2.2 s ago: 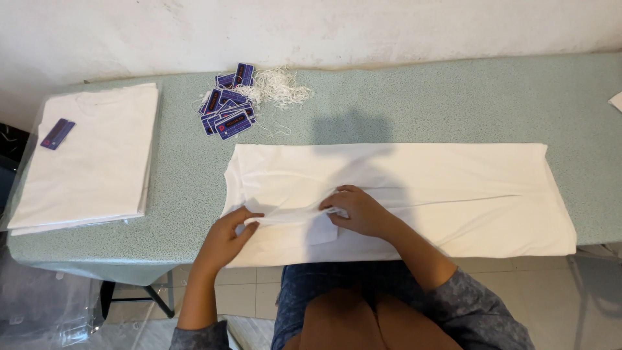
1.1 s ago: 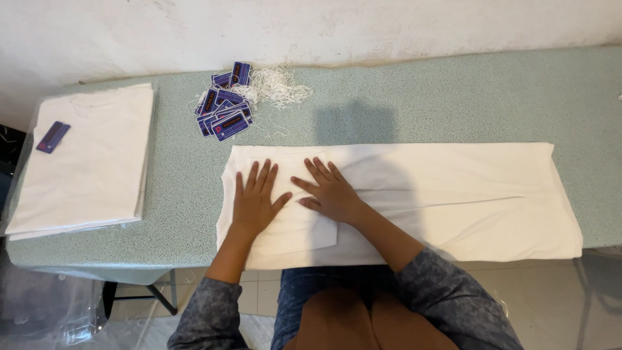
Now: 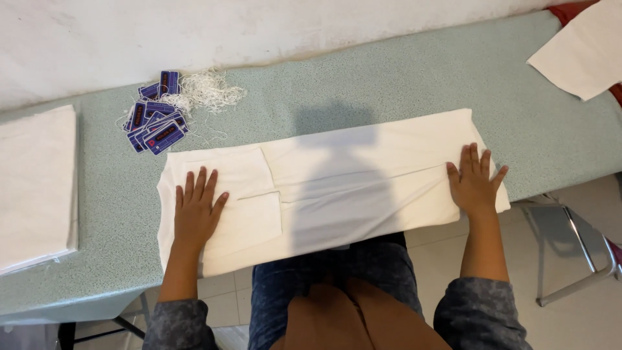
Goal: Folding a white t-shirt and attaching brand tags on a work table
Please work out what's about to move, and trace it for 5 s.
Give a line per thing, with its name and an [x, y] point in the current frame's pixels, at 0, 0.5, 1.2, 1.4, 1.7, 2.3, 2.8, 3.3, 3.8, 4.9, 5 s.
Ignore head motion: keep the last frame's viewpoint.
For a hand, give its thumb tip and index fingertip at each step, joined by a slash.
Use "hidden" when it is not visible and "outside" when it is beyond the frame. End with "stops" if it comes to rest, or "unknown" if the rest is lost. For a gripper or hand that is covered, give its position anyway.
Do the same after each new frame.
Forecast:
white t-shirt: [332, 191] [325, 196] [326, 199] [328, 196] [327, 198] [326, 199] [326, 201] [329, 200] [329, 200] [343, 183] [340, 174]
left hand: [225, 197]/[214, 171] [317, 206]/[312, 190] [302, 186]/[302, 176] [294, 180]/[295, 177] [304, 190]/[300, 182] [308, 210]/[301, 206] [327, 219]/[324, 206] [375, 238]/[364, 195] [339, 252]/[336, 220] [213, 267]/[231, 285] [227, 269]/[233, 274]
right hand: [450, 164]/[468, 146] [481, 174]/[479, 165] [473, 159]/[473, 155] [492, 148]/[490, 144] [489, 168]/[486, 158] [491, 196]/[503, 209] [506, 199]/[518, 198] [434, 205]/[457, 179] [459, 205]/[477, 184] [405, 161]/[416, 138] [401, 142]/[409, 118]

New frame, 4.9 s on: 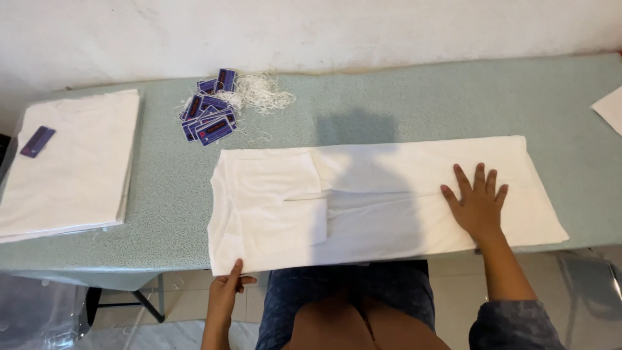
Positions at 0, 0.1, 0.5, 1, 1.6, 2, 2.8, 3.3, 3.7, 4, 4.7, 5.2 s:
white t-shirt: [381, 200] [379, 191] [383, 173] [399, 209] [448, 198] [440, 182] [447, 177] [395, 199] [391, 190] [395, 194] [358, 172] [359, 167]
left hand: [240, 260]/[253, 281] [252, 264]/[256, 270] [307, 279]/[316, 291] [267, 269]/[274, 249] [372, 166]/[375, 161] [406, 141]/[395, 129] [401, 127]/[386, 115] [337, 157]/[324, 148] [327, 134]/[321, 121] [356, 159]/[342, 132] [339, 197]/[332, 166] [229, 133]/[215, 122]
right hand: [444, 187]/[458, 166] [442, 168]/[453, 145] [341, 286]/[329, 218] [365, 311]/[344, 296] [509, 215]/[484, 209] [493, 164]/[491, 165] [466, 159]/[493, 138] [409, 172]/[412, 160] [443, 126]/[450, 121] [419, 141]/[433, 125] [358, 163]/[368, 138] [373, 165]/[384, 144]

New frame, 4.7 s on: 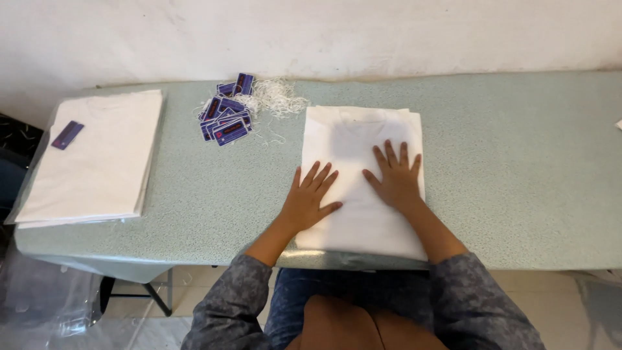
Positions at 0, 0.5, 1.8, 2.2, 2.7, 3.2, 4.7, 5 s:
white t-shirt: [362, 180] [372, 172] stops
purple brand tag: [230, 131] [232, 130] [221, 130] [195, 131] [201, 126] [203, 133] stops
purple brand tag: hidden hidden hidden [202, 126] [202, 126] [216, 125] [238, 117] [238, 120]
thin white tag string: hidden hidden hidden hidden hidden [283, 128] [313, 148] [311, 141]
left hand: [343, 204]/[338, 173] [239, 137]/[227, 125] [218, 126]/[216, 127] [193, 129]/[188, 129] [200, 124]/[194, 124] [229, 135]/[233, 129] [244, 120]/[245, 108] [245, 121]/[246, 110]
right hand: [364, 171]/[375, 147] [378, 174]/[391, 154] [381, 173]/[391, 153] [389, 171]/[402, 153] [336, 154]/[339, 147] [283, 128]/[283, 125] [337, 147]/[339, 143] [336, 131]/[336, 131]

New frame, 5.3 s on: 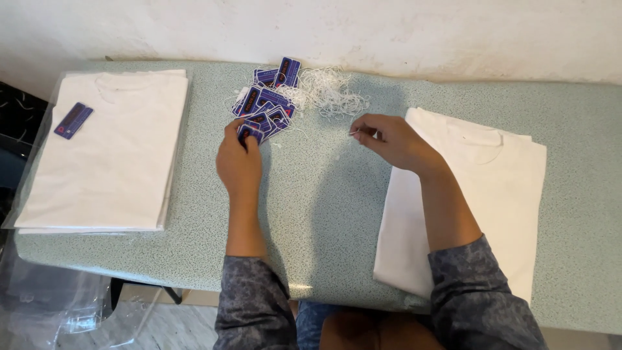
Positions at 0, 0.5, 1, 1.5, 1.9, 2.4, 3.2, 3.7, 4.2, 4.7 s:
purple brand tag: [241, 151] [230, 172] [235, 187] [239, 193] stops
purple brand tag: [250, 135] hidden hidden hidden [275, 182] stops
purple brand tag: hidden hidden [268, 131] [270, 135] [271, 143] [263, 115] [310, 138] [285, 133] [298, 140] [305, 144]
thin white tag string: [354, 136] hidden hidden hidden hidden hidden hidden hidden [343, 157] [338, 142]
left hand: [249, 139]/[243, 124] [276, 142]/[262, 124] [264, 138]/[248, 125] [267, 148]/[255, 135] [276, 151]/[255, 141] [266, 125]/[254, 117] [315, 143]/[299, 123] [283, 131]/[282, 129] [299, 132]/[296, 122] [300, 132]/[302, 120]
right hand: [359, 135]/[351, 132] [337, 133]/[336, 120] [330, 143]/[332, 126] [331, 143]/[333, 126] [331, 144]/[332, 126] [331, 134]/[330, 122] [332, 134]/[331, 129] [357, 149]/[354, 145] [346, 163]/[345, 156] [335, 134]/[330, 126]

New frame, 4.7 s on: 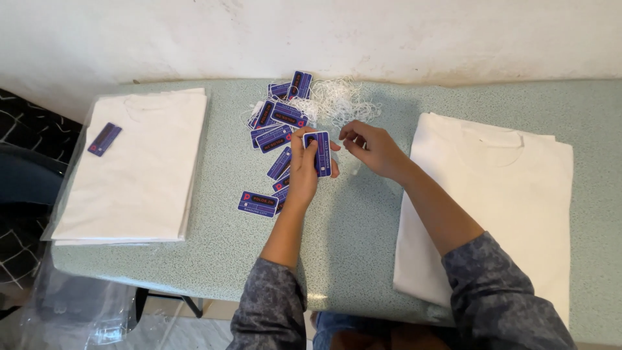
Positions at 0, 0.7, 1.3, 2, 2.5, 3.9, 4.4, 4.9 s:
purple brand tag: [317, 154] [245, 155] [247, 159] stops
purple brand tag: [275, 138] [275, 138] [279, 142] [286, 138] [313, 146] [303, 147] [318, 146] [324, 148]
left hand: [311, 143]/[313, 131] [248, 158]/[237, 157] [285, 154]/[272, 131] [286, 135]/[285, 134] [314, 141]/[317, 135] [309, 138]/[305, 125] [322, 144]/[323, 132] [329, 148]/[331, 138]

